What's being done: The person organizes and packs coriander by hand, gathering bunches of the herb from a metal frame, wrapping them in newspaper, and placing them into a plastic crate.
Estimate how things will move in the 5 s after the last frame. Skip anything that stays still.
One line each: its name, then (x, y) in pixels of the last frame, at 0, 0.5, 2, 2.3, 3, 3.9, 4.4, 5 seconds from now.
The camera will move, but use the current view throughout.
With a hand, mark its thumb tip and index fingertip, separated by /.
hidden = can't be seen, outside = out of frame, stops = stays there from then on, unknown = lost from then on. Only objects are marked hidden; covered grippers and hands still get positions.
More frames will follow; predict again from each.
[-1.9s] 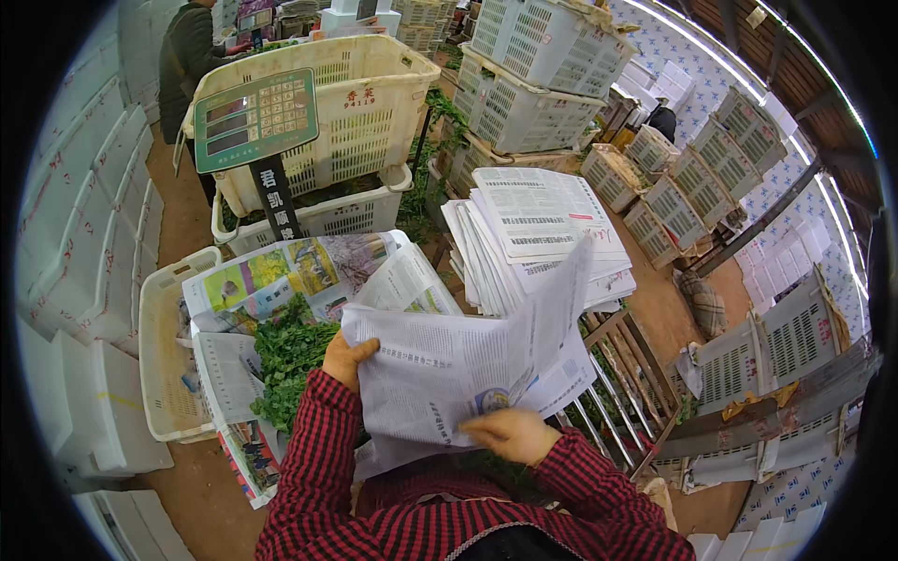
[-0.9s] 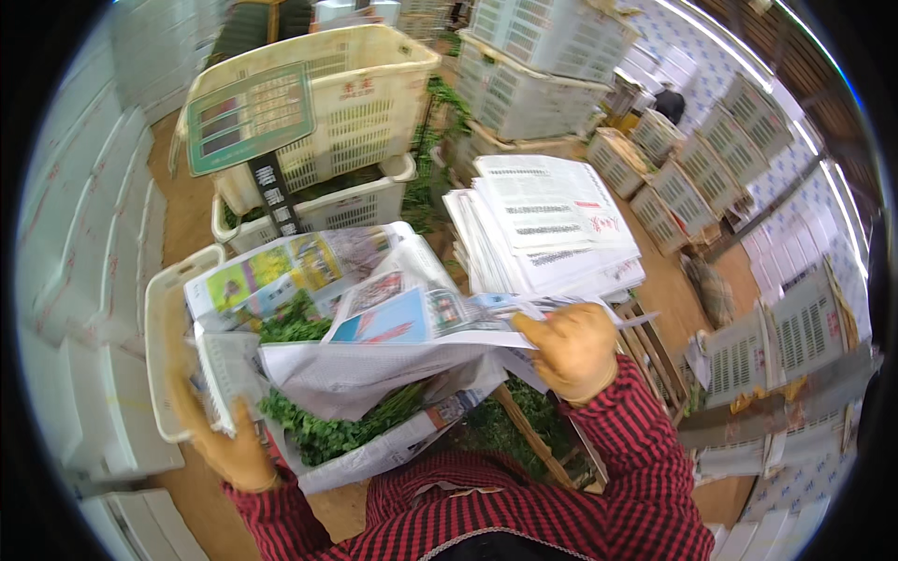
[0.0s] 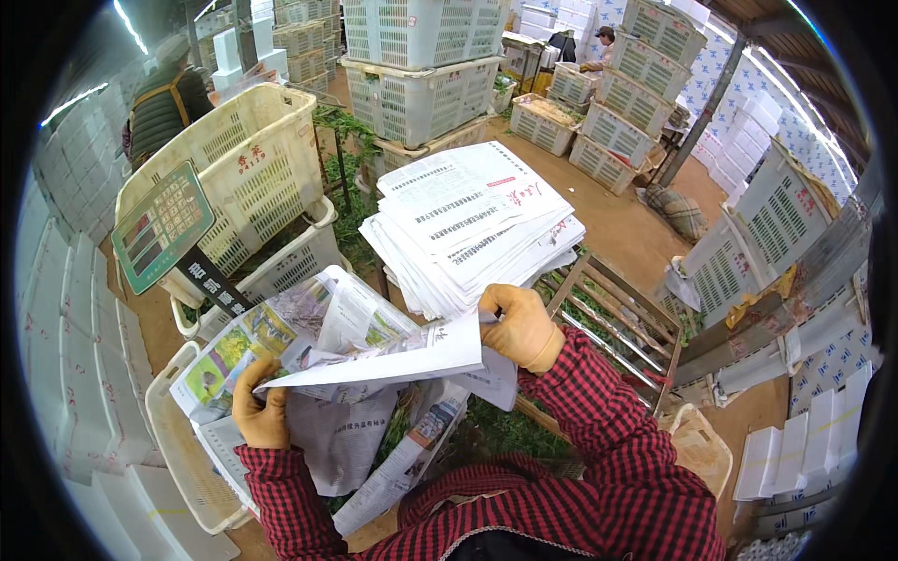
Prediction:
newspaper sheet with blue picture: (344, 428) (344, 428) (344, 428) (310, 362) (347, 371) (434, 363) stops
newspaper sheet with red and orange illustrations: (400, 358) (388, 354) (484, 233) stops
bunch of coriander with roots: hidden hidden hidden hidden hidden (657, 508) (622, 525) (611, 540)
stained cream plastic crate: (697, 452) (697, 452) (697, 452) (697, 452) (697, 452) (687, 486) (668, 497) (618, 509)
left hand: (284, 385)/(268, 362) (275, 380)/(272, 372) (378, 487)/(388, 475) (304, 399)/(289, 371) (313, 421)/(284, 396) (570, 457)/(575, 454) (637, 503)/(647, 498) (628, 524)/(636, 511)
right hand: (460, 330)/(473, 319) (439, 317)/(453, 291) (612, 258)/(617, 260) (440, 360)/(430, 325) (370, 428)/(354, 389) (644, 495)/(639, 488) (628, 534)/(626, 534) outside

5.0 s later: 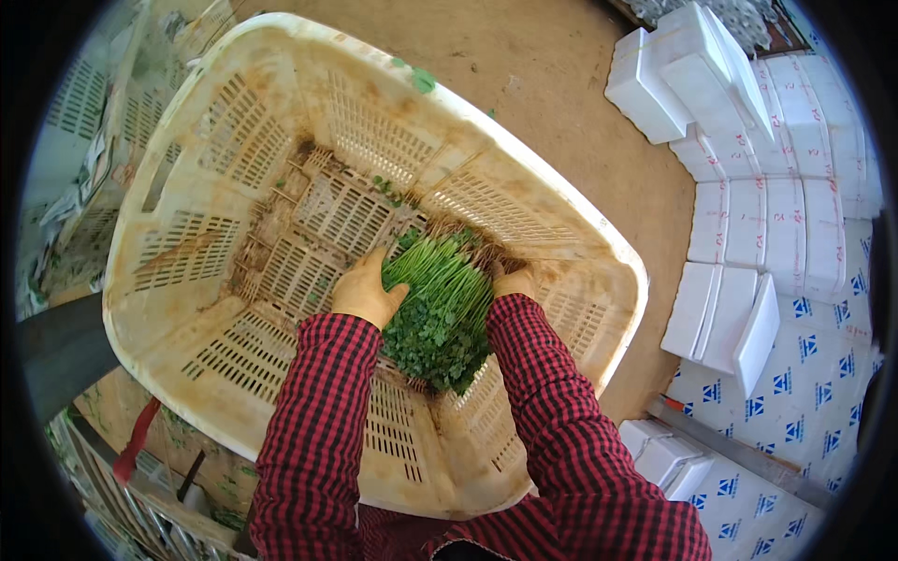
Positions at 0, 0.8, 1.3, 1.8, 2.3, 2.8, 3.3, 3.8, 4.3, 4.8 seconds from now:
bunch of coriander with roots: (439, 302) (415, 295) (413, 299) (414, 309) hidden (176, 538) (165, 544) stops
left hand: (402, 290)/(377, 251) (381, 300)/(352, 281) (389, 304)/(361, 290) (383, 289)/(360, 280) outside/(153, 542) (191, 540)/(186, 522) (199, 559)/(188, 556) (207, 560)/(197, 558) (203, 560)/(190, 554) outside
right hand: (497, 262)/(536, 262) (468, 250)/(478, 249) (464, 288)/(476, 296) (487, 282)/(457, 284) (214, 548)/(171, 445) (163, 524)/(140, 475) (132, 525)/(111, 503) unknown

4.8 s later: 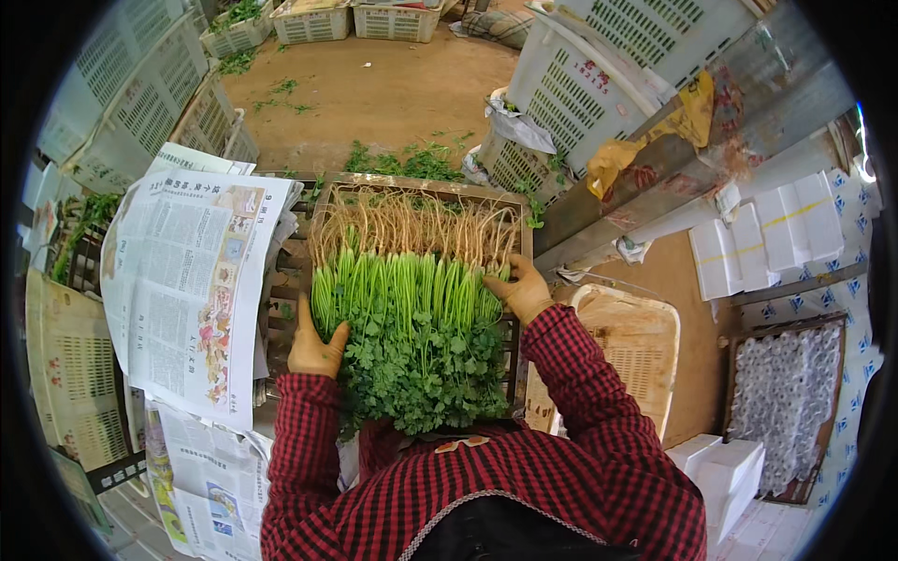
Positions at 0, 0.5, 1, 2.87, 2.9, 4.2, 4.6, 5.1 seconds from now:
single coriander stalk with root: hidden hidden hidden hidden hidden (452, 398) (472, 336) hidden
left hand: (345, 326)/(304, 295) (417, 350)/(401, 312) (387, 348)/(382, 312) (336, 348)/(328, 313) (335, 347)/(327, 313) (400, 346)/(424, 321) (418, 351)/(420, 323) (352, 360)/(346, 330)
right hand: (487, 280)/(504, 257) (460, 325)/(459, 294) (439, 298)/(434, 273) (412, 285)/(419, 289) (414, 279)/(420, 284) (494, 437)/(473, 423) (494, 262)/(497, 280) (428, 263)/(430, 261)

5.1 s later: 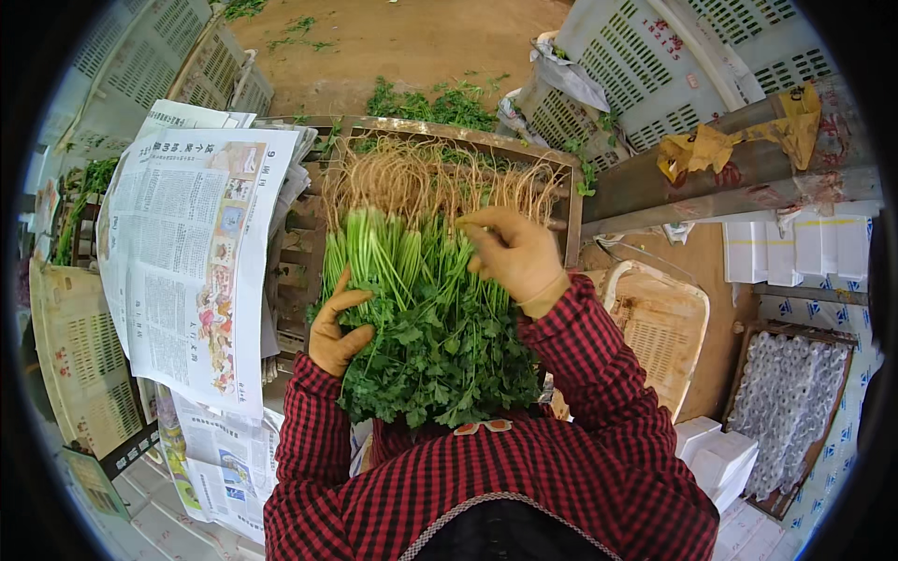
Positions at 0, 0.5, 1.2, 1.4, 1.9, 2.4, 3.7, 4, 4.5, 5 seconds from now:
bunch of coriander with roots: (428, 280) (428, 276) (435, 264) (433, 267) (429, 264) (427, 268) (434, 264) (424, 264) (419, 267) (416, 262)
left hand: (372, 333)/(366, 300) (365, 339)/(355, 302) (358, 327)/(397, 284) (367, 326)/(399, 310) (412, 308)/(396, 280) (380, 310)/(369, 282) (339, 289)/(376, 258) (346, 291)/(320, 236) (335, 277)/(318, 238) (349, 288)/(354, 262)
right hand: (467, 232)/(468, 226) (446, 271)/(462, 271) (442, 247)/(441, 202) (435, 238)/(438, 224) (468, 175)/(462, 181) (412, 259)/(422, 252) (463, 323)/(462, 293) (415, 260)/(431, 248) (424, 197)/(435, 210) (430, 187)/(448, 174)

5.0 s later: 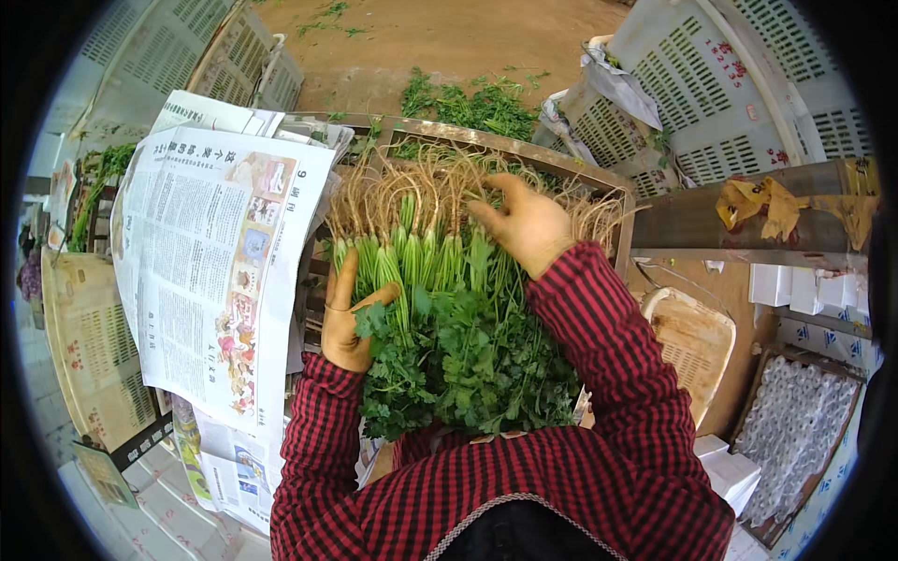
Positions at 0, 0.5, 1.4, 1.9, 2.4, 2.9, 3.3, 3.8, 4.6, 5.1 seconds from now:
bunch of coriander with roots: (456, 288) (453, 290) (475, 287) (474, 290) (487, 291) (487, 291) (492, 297) (495, 294) (452, 284) (459, 286)
left hand: (382, 308)/(389, 282) (362, 303)/(361, 270) (484, 320)/(517, 275) (480, 314)/(518, 283) (476, 317)/(511, 283) (469, 315)/(531, 299) (457, 317)/(512, 303) (468, 314)/(521, 306) (476, 327)/(530, 301) (420, 266)/(356, 222)
right hand: (476, 208)/(495, 192) (473, 291)/(485, 285) (584, 211)/(564, 212) (584, 156)/(582, 145) (638, 195)/(629, 194) (527, 251)/(564, 214) (582, 274)/(608, 242) (573, 304)/(604, 271) (519, 216)/(544, 183) (492, 223)/(535, 183)

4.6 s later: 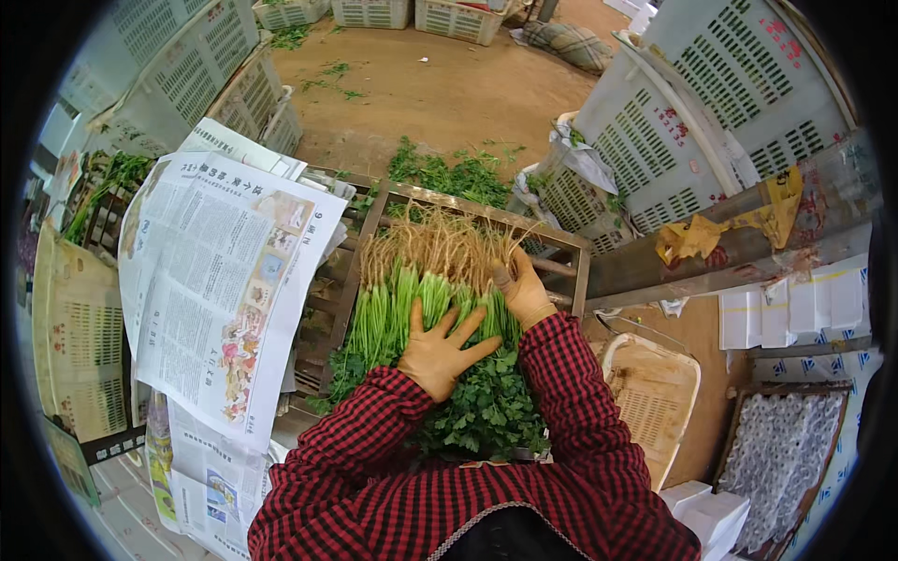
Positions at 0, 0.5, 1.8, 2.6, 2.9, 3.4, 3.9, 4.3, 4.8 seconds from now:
bunch of coriander with roots: (432, 323) (439, 325) (460, 334) (501, 434) (525, 445) (550, 354) (456, 321) (453, 350) (447, 353)
left hand: (452, 361)/(500, 337) (407, 304)/(356, 262) (458, 315)/(419, 258) (485, 443)/(496, 318) (485, 429)/(491, 334) (240, 406)/(230, 362) (351, 348)/(404, 315) (394, 370)/(397, 353) (374, 377)/(346, 348)
right hand: (491, 265)/(514, 242) (468, 273)/(505, 241) (443, 247)/(446, 213) (519, 356)/(517, 335) (558, 374)/(552, 359) (646, 281)/(640, 272) (448, 416)/(429, 401) (465, 470)/(431, 464) (558, 405)/(555, 394)

